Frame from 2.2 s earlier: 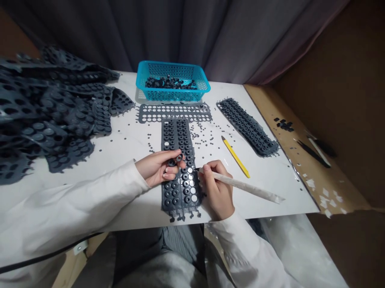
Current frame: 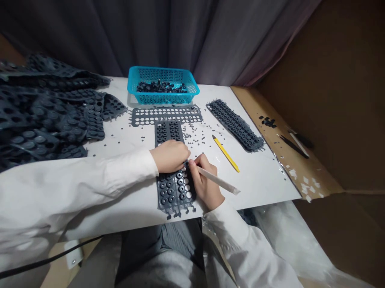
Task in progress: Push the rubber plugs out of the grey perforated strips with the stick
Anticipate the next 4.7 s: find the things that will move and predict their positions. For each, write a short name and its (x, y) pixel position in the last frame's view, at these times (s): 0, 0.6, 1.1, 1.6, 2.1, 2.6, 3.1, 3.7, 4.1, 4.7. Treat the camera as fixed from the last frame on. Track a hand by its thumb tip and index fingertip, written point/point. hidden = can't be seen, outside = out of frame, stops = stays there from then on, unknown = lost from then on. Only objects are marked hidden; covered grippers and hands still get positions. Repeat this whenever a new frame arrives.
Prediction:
white stick with blade tip: (215, 178) (206, 165) (211, 169) (210, 168) (212, 167) (231, 167) (200, 196) (287, 129) (275, 127) (224, 148)
black rubber plug: hidden hidden hidden hidden (181, 149) (180, 144) (188, 159) hidden hidden hidden
left hand: (185, 163)/(183, 161) (183, 161)/(182, 163) (183, 160)/(181, 164) (181, 153)/(181, 155) (182, 146)/(181, 147) (181, 141)/(183, 146) (187, 154)/(188, 164) (185, 178)/(189, 177) (183, 185)/(190, 185) (182, 161)/(184, 154)
right hand: (191, 161)/(193, 168) (183, 156)/(185, 161) (185, 156)/(187, 162) (185, 155)/(187, 162) (186, 155)/(189, 163) (194, 153)/(196, 162) (194, 170)/(204, 171) (282, 125)/(296, 123) (273, 125)/(287, 123) (197, 141)/(189, 145)

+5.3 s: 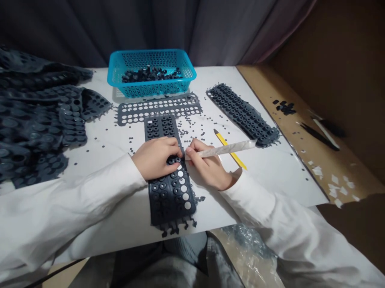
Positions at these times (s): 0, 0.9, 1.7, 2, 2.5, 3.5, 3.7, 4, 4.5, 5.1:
white stick with blade tip: (223, 150) (216, 156) (217, 158) (222, 148) (214, 149) (212, 153) (223, 145) (217, 144) (210, 137) (186, 132)
black rubber plug: hidden hidden (162, 137) (156, 144) hidden hidden hidden hidden hidden hidden
black rubber plug: hidden hidden hidden hidden hidden (145, 126) (153, 130) hidden hidden hidden
left hand: (179, 162)/(180, 158) (179, 162)/(177, 156) (164, 139)/(164, 137) (159, 145)/(161, 138) (176, 155)/(178, 153) (149, 127)/(150, 130) (150, 133)/(156, 127) (173, 137)/(171, 141) (177, 149)/(174, 146) (175, 146)/(172, 149)
right hand: (188, 147)/(193, 160) (184, 152)/(191, 160) (185, 151)/(191, 162) (190, 141)/(193, 153) (183, 145)/(189, 155) (183, 146)/(189, 156) (189, 139)/(192, 149) (186, 138)/(189, 148) (181, 136)/(186, 146) (175, 138)/(175, 143)

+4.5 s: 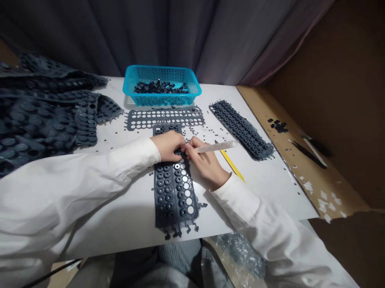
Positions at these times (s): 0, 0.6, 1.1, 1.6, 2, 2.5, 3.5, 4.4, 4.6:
white stick with blade tip: (212, 147) (191, 141) (201, 143) (216, 161) (214, 162) (215, 161) (217, 159) (213, 158) (213, 158)
left hand: (180, 156)/(178, 153) (179, 153)/(176, 156) (179, 154)/(176, 157) (181, 157)/(184, 154) (183, 153)/(181, 156) (181, 152)/(181, 155) (178, 154)/(182, 154) (176, 148)/(176, 150) (176, 147)/(176, 149)
right hand: (187, 145)/(190, 153) (180, 146)/(180, 150) (182, 145)/(186, 151) (189, 152)/(193, 158) (188, 152)/(191, 158) stops

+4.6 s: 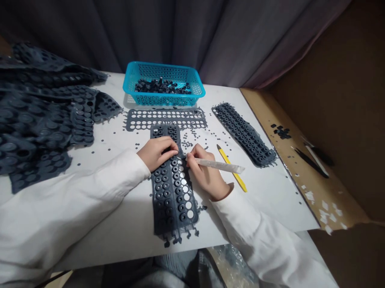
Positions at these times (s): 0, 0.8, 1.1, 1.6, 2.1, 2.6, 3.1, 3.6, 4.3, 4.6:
white stick with blade tip: (215, 165) (215, 165) (215, 165) (218, 166) (225, 167) (219, 187) (327, 140) (299, 144) (294, 143) (290, 145)
black rubber plug: hidden (179, 147) (180, 144) (181, 137) (183, 140) (193, 151) hidden hidden hidden hidden
left hand: (177, 151)/(177, 153) (179, 146)/(178, 147) (181, 142)/(180, 144) (183, 136)/(182, 139) (184, 135)/(183, 142) (195, 151)/(193, 146) (165, 69)/(163, 72) (156, 80)/(157, 74) (171, 112)/(172, 110) (171, 120)/(172, 118)
right hand: (188, 154)/(191, 161) (189, 154)/(191, 161) (189, 153)/(192, 161) (188, 154)/(191, 161) (193, 152)/(194, 159) (192, 157)/(206, 157) (300, 129)/(318, 130) (290, 142)/(301, 139) (288, 140)/(298, 138) (292, 141)/(295, 138)

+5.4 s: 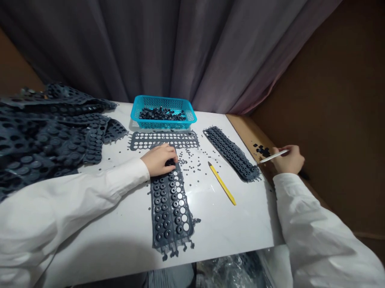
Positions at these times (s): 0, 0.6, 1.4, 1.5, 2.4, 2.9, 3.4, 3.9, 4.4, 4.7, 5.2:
white stick with blade tip: (274, 156) (206, 158) (204, 153) (204, 153) (196, 153) (196, 154) (197, 154) (209, 155) (208, 160) (207, 160) (202, 160)
black rubber plug: hidden hidden hidden hidden hidden hidden (173, 159) (170, 153) (167, 158) (156, 161) hidden
left hand: (176, 167)/(176, 164) (175, 169)/(177, 166) (174, 169)/(176, 166) (174, 169)/(176, 166) (176, 168)/(176, 167) (175, 166)/(174, 166) (173, 159)/(172, 158) (170, 153)/(172, 153) (165, 155)/(169, 157) (160, 156)/(164, 153) (172, 160)/(174, 158)
right hand: (276, 148)/(280, 148) (187, 154)/(186, 165) (185, 154)/(186, 165) (185, 154)/(186, 165) (182, 155)/(181, 164) (182, 156)/(183, 165) (182, 156)/(184, 165) (189, 151)/(188, 162) (185, 153)/(186, 157) (183, 155)/(187, 158) (183, 157)/(186, 162)

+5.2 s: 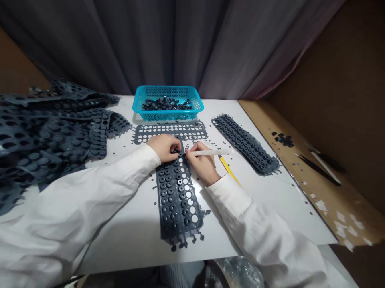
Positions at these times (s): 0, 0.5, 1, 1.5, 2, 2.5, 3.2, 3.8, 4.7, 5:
white stick with blade tip: (209, 153) (206, 153) (205, 155) (207, 155) (209, 153) (208, 153) (202, 156) (202, 157) (214, 156) (217, 155)

